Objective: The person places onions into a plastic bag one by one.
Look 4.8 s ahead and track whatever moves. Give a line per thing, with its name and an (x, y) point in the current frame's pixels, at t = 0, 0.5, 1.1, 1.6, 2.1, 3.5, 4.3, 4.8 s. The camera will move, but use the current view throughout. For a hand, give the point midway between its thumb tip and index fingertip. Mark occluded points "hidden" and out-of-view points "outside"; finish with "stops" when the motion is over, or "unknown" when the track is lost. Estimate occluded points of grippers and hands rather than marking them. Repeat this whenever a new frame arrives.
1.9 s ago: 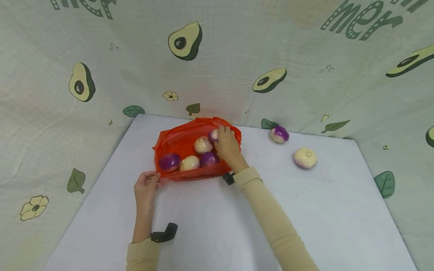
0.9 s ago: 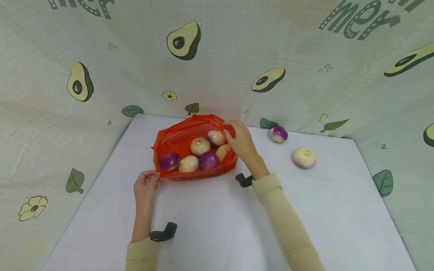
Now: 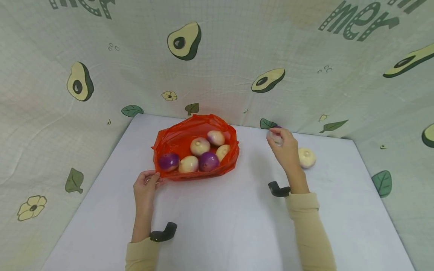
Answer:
cream onion with purple base: (305, 157) (304, 157) (302, 157) (307, 158) (301, 157) (297, 158) (289, 164) (281, 165)
right hand: (272, 133) (293, 139) (310, 149) (316, 152) (308, 149) (303, 154) (294, 160) (287, 162)

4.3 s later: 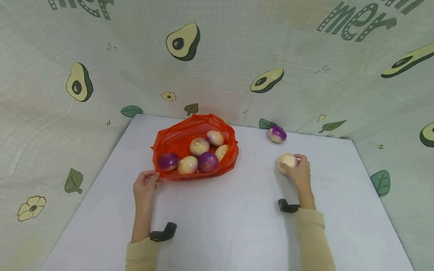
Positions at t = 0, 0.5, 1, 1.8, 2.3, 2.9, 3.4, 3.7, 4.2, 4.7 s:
cream onion with purple base: (288, 164) (280, 165) (266, 156) (228, 145) (207, 144) (187, 147) (185, 151) stops
right hand: (293, 160) (286, 162) (269, 155) (229, 144) (206, 143) (186, 147) (182, 151) (184, 154) (189, 150) (205, 140)

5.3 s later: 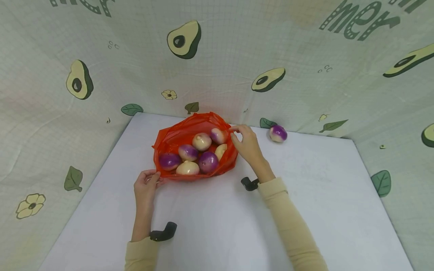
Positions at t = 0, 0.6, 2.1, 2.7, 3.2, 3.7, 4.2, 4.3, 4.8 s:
deep purple and white onion: (277, 134) (277, 134) (276, 132) (278, 132) (277, 135) (275, 139) (272, 142) (271, 143) (266, 149)
right hand: (232, 132) (254, 131) (278, 130) (280, 130) (279, 133) (276, 135) (273, 138) (272, 139) (267, 145)

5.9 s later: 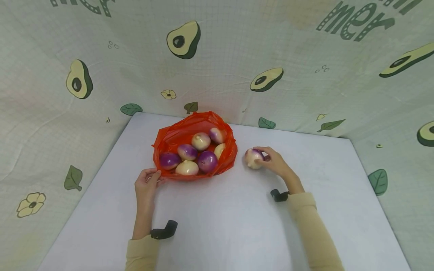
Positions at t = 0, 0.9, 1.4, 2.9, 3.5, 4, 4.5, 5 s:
deep purple and white onion: (255, 158) (240, 151) (241, 184) (241, 184) (255, 174) (254, 174) (241, 168) (241, 166)
right hand: (257, 155) (247, 149) (217, 154) (271, 181) (269, 174) (264, 171) (257, 170) (248, 165)

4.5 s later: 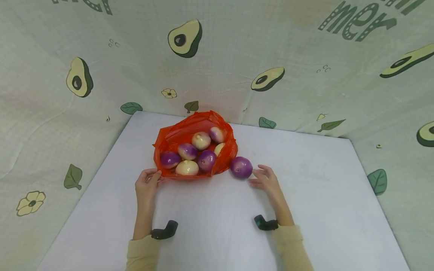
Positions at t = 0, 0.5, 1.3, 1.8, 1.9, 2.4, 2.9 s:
deep purple and white onion: (241, 167) (241, 165) (236, 150) (209, 138) (205, 136) (193, 135) (187, 131)
right hand: (258, 169) (248, 164) (241, 148) (211, 136) (206, 135) (191, 134) (183, 130)

